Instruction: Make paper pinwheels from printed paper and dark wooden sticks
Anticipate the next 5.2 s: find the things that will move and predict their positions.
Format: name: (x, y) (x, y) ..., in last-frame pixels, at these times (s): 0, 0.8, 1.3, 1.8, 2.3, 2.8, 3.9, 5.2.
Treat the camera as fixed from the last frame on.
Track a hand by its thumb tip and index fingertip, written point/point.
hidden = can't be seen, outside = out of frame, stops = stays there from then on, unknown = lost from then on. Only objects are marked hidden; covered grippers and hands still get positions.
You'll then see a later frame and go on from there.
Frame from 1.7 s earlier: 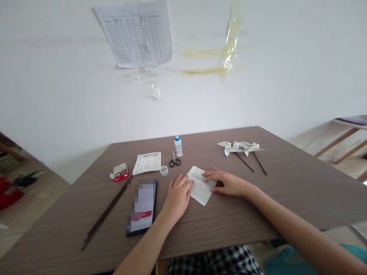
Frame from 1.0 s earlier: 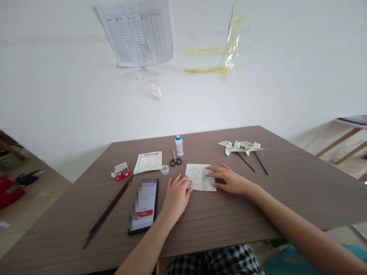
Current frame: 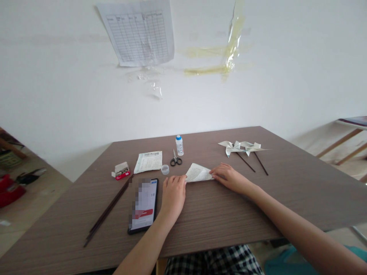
left hand: (182, 182)/(187, 179) (184, 184)/(191, 174) (183, 184)/(190, 172) (183, 184)/(192, 176) (184, 185)/(192, 180) (185, 185)/(192, 181) (189, 182)/(193, 179) (197, 181)/(198, 176)
right hand: (213, 176)/(209, 178) (211, 172)/(212, 176) (212, 177)/(205, 171) (213, 177)/(201, 167) (210, 179)/(203, 177) (208, 180)/(202, 177) (207, 178)/(203, 175) (203, 180)/(203, 175)

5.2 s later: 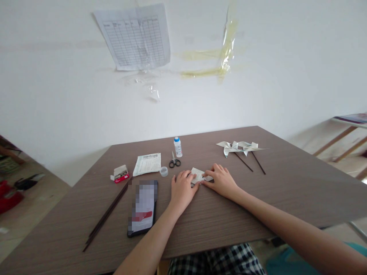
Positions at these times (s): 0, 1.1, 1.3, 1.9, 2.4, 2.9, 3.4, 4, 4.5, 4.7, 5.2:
left hand: (196, 182)/(197, 178) (182, 188)/(191, 179) (179, 189)/(192, 179) (177, 182)/(187, 176) (196, 186)/(197, 180) (196, 186)/(196, 179) (192, 187)/(194, 178) (183, 189)/(192, 181) stops
right hand: (202, 181)/(202, 176) (217, 178)/(210, 175) (218, 177)/(210, 175) (219, 174)/(210, 175) (204, 183)/(201, 176) (202, 186)/(202, 178) (206, 185)/(200, 177) (216, 184)/(209, 177) (220, 184)/(211, 179) (221, 183)/(211, 179) (210, 183)/(207, 174)

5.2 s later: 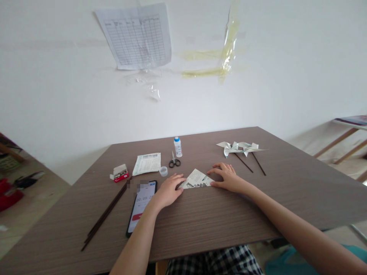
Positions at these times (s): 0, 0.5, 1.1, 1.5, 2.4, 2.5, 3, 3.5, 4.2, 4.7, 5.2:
square of printed paper: (197, 180) (197, 180) (198, 178) (197, 180) (200, 189) (200, 189) (198, 179) (198, 178) (198, 184) (198, 184) (196, 180)
left hand: (181, 190)/(188, 181) (182, 188)/(189, 179) (182, 188)/(188, 179) (182, 189)/(189, 178) (183, 193)/(188, 184) (183, 193)/(188, 184) (184, 183)/(186, 173) (186, 183)/(186, 177) (190, 194)/(191, 182) (189, 194)/(190, 183) (191, 199)/(190, 183)
right hand: (210, 184)/(207, 175) (210, 181)/(206, 175) (212, 182)/(211, 179) (211, 182)/(211, 182) (210, 190)/(205, 183) (211, 190)/(205, 184) (209, 186)/(205, 183) (209, 191)/(202, 186) (211, 190)/(203, 184) (211, 189)/(206, 186) (210, 183)/(208, 186)

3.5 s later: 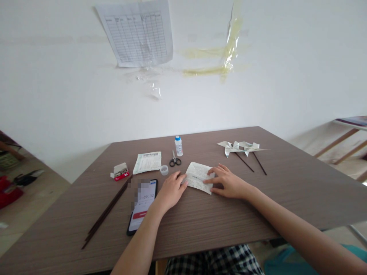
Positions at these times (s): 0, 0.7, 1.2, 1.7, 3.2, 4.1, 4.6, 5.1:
left hand: (186, 181)/(186, 176) (190, 193)/(192, 181) (190, 193)/(191, 182) (191, 198)/(191, 182) (187, 183)/(192, 182) (186, 180)/(191, 179) stops
right hand: (210, 190)/(202, 185) (211, 189)/(204, 183) (211, 188)/(206, 185) (211, 182)/(209, 185) (210, 179)/(204, 180) (210, 177)/(203, 178) stops

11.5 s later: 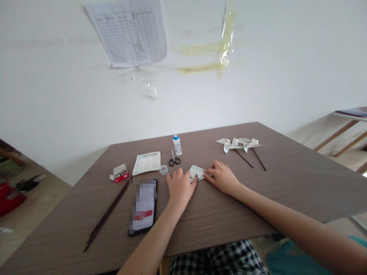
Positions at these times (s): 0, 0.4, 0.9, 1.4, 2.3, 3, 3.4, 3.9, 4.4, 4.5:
left hand: (194, 177)/(190, 178) (195, 178)/(190, 177) (194, 179)/(190, 176) (186, 182)/(188, 176) (180, 183)/(186, 178) (175, 181)/(185, 176) (175, 181)/(184, 176) (188, 180)/(191, 176) stops
right hand: (205, 174)/(204, 173) (201, 177)/(204, 173) (202, 177)/(203, 170) (205, 176)/(201, 168) (208, 176)/(200, 170) (207, 177)/(200, 169) (207, 176)/(200, 169) (205, 177)/(199, 170) (197, 178)/(199, 169) (198, 178)/(199, 168)

